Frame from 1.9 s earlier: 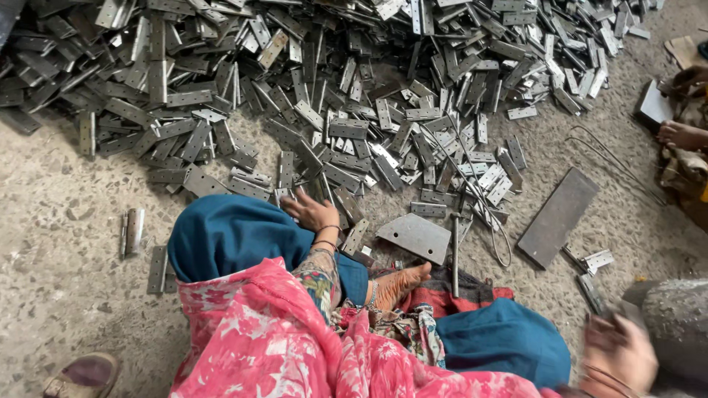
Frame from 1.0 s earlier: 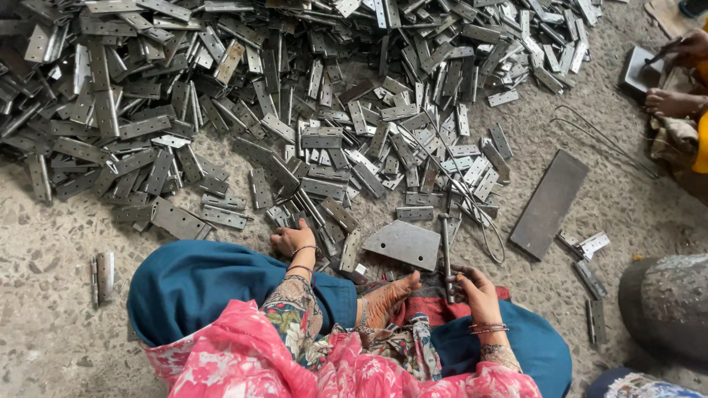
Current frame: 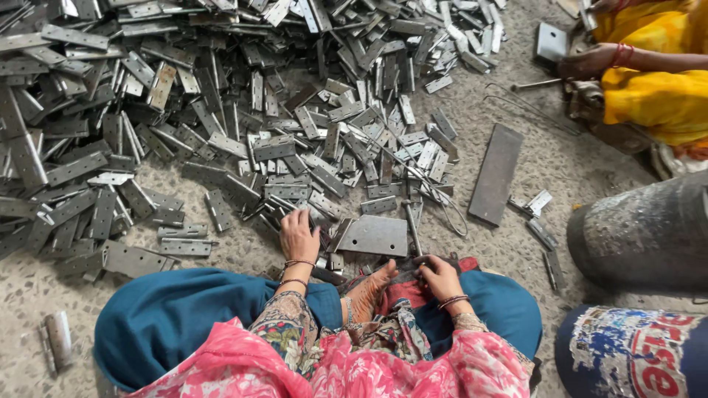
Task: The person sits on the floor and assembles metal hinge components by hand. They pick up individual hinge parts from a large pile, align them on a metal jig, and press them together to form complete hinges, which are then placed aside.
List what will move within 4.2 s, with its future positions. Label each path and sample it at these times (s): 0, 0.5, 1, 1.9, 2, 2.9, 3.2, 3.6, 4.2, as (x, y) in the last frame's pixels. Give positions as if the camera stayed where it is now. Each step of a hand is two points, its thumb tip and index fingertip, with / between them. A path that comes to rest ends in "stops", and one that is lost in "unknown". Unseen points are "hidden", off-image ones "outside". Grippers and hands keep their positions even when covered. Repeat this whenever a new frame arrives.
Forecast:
small metal hammer: (414, 230) (414, 230) (414, 230) (414, 230) (414, 230) (429, 191) (408, 200) (441, 190) (431, 217)
steel butt hinge: (311, 224) (332, 226) (396, 226) (400, 238) (403, 233) (392, 213) (389, 212) (390, 218) (394, 223)
left hand: (316, 228)/(303, 210) (332, 231)/(331, 222) (394, 222)/(386, 198) (402, 237)/(390, 232) (404, 232)/(395, 229) (385, 210)/(390, 205) (383, 212)/(386, 210) (382, 216)/(388, 209) (385, 224)/(390, 219)
right hand: (422, 267)/(416, 261) (397, 253)/(391, 244) (403, 247)/(401, 232) (410, 251)/(409, 250) (416, 244)/(415, 249) (430, 222)/(433, 224) (414, 229)/(423, 212) (425, 231)/(430, 226) (421, 251)/(425, 255)

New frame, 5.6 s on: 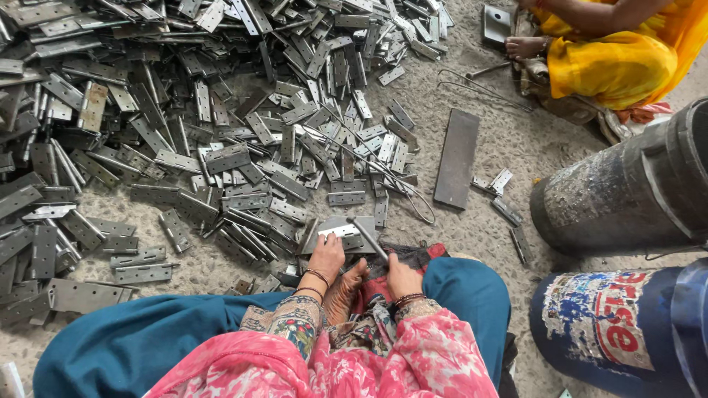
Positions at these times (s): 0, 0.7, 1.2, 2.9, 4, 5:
small metal hammer: (368, 238) (392, 229) (393, 212) (373, 244) stops
steel butt hinge: (338, 232) (343, 223) (341, 233) (435, 259) (361, 250) (381, 231)
left hand: (340, 254)/(342, 245) (334, 228)/(334, 225) (332, 240)/(330, 229) (322, 239)/(317, 235) (359, 246)/(350, 238) (302, 276)/(289, 259)
right hand: (391, 266)/(393, 261) (388, 259)/(390, 257) (392, 255)/(391, 253) (440, 253)/(432, 241) (372, 259)/(366, 252) (395, 241)/(390, 235)

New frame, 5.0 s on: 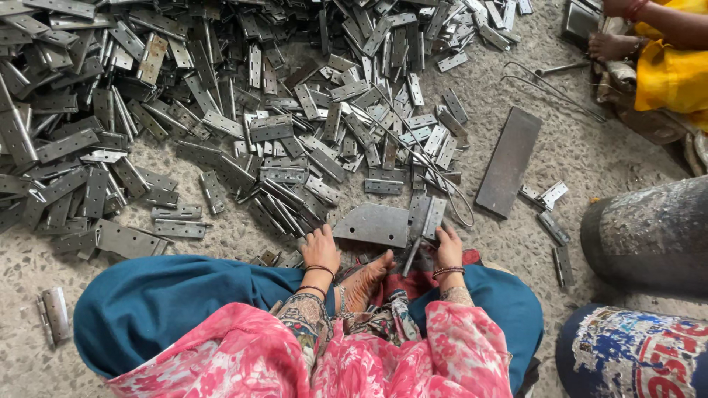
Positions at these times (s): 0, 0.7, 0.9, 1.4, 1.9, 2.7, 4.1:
steel butt hinge: hidden (325, 221) (344, 221) (407, 231) (385, 228) (399, 201) (399, 201)
bunch of opened steel hinges: hidden hidden hidden hidden hidden (330, 240) outside
left hand: (338, 250)/(326, 232) (324, 225)/(323, 211) (346, 225)/(349, 212) (403, 234)/(400, 204) (388, 225)/(382, 227) (322, 232)/(323, 238) outside
right hand: (438, 229)/(434, 222) (416, 242)/(417, 228) (396, 246)/(403, 224) (416, 247)/(419, 240) (408, 248)/(399, 253) (428, 221)/(430, 222) (427, 239)/(421, 231)

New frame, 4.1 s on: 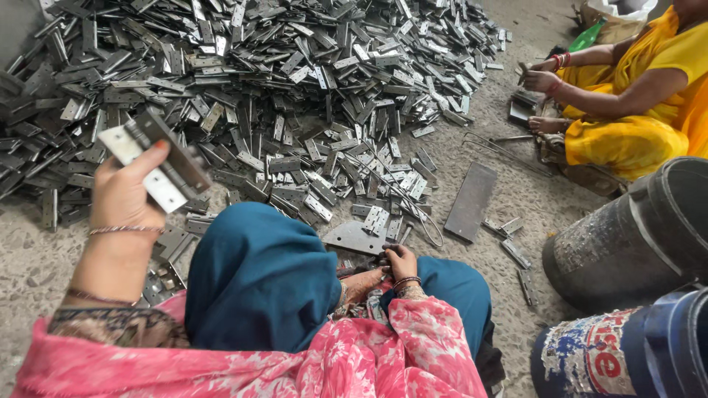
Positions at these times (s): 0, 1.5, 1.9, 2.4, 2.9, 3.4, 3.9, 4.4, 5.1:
steel jig plate with two holes: (354, 237) (354, 237) (354, 237) (354, 237) (354, 237) (354, 237) (354, 237) (340, 248) (330, 260)
steel butt hinge: (376, 220) (376, 220) (361, 228) (371, 226) (360, 242) (367, 232) (301, 245) hidden hidden
bunch of opened steel hinges: (155, 161) (315, 248) (324, 272) (322, 280) (321, 278) (318, 276) (312, 270) (284, 238) (289, 252)
left hand: (160, 145)/(158, 134) (319, 240)/(319, 238) (324, 266)/(323, 266) (321, 273)/(320, 274) (319, 266)/(318, 272) (312, 264)/(317, 271) (301, 254)/(314, 263) (280, 230)/(280, 239) (294, 247)/(296, 250)
right hand: (387, 248)/(383, 244) (367, 252)/(374, 243) (364, 241)/(375, 234) (373, 239)/(384, 235) (369, 254)/(376, 247) (369, 256)/(377, 238) (324, 270)/(314, 252) (345, 264)/(346, 233) (324, 248)/(324, 229)

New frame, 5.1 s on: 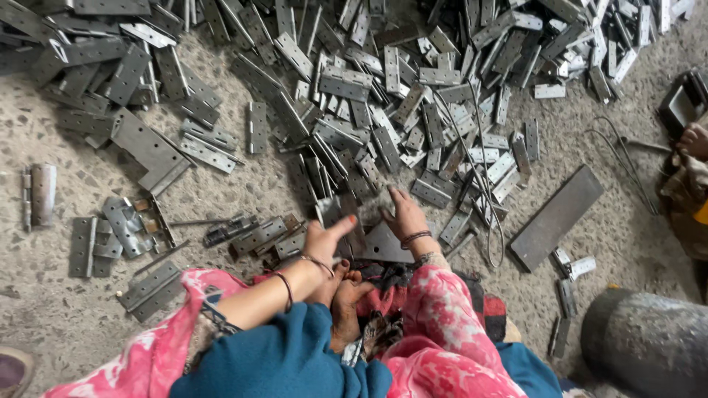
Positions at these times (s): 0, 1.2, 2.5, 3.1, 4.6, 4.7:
steel jig plate with two holes: (385, 241) (406, 243) stops
bunch of opened steel hinges: (342, 221) (359, 235) (361, 242) (355, 236) (347, 230) (345, 231)
dark steel butt hinge: hidden (392, 253) (384, 252) (410, 233) (389, 252) (396, 258)
left hand: (351, 219)/(351, 219) (369, 236)/(365, 234) (370, 243)/(370, 240) (357, 221)/(357, 226) (356, 225)/(353, 224) (355, 226)/(353, 225)
right hand: (380, 210)/(390, 184) (386, 277)/(396, 268) (379, 277)/(375, 271) (415, 259)/(418, 241) (393, 271)/(399, 263) (409, 269)/(404, 266)

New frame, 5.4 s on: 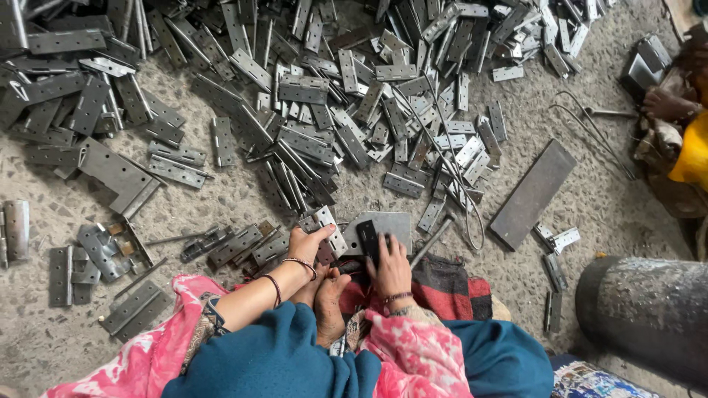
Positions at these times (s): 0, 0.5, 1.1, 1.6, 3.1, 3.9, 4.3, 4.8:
bunch of opened steel hinges: (324, 232) (322, 231) (313, 227) (232, 186) (327, 226) (231, 188) (254, 194) (324, 222)
folded steel hinge: hidden hidden hidden hidden hidden hidden (342, 226) (376, 246)
left hand: (330, 225)/(328, 223) (327, 225)/(327, 225) (313, 215)/(311, 209) (227, 168)/(221, 166) (329, 225)/(330, 224) (230, 176)/(228, 172) (258, 182)/(254, 178) (333, 219)/(330, 214)
right hand: (370, 254)/(382, 228) (380, 253)/(386, 246) (357, 241)/(358, 228) (302, 244)/(296, 234) (319, 271)/(317, 247) (263, 254)/(261, 247) (347, 243)/(338, 240) (379, 269)/(373, 268)

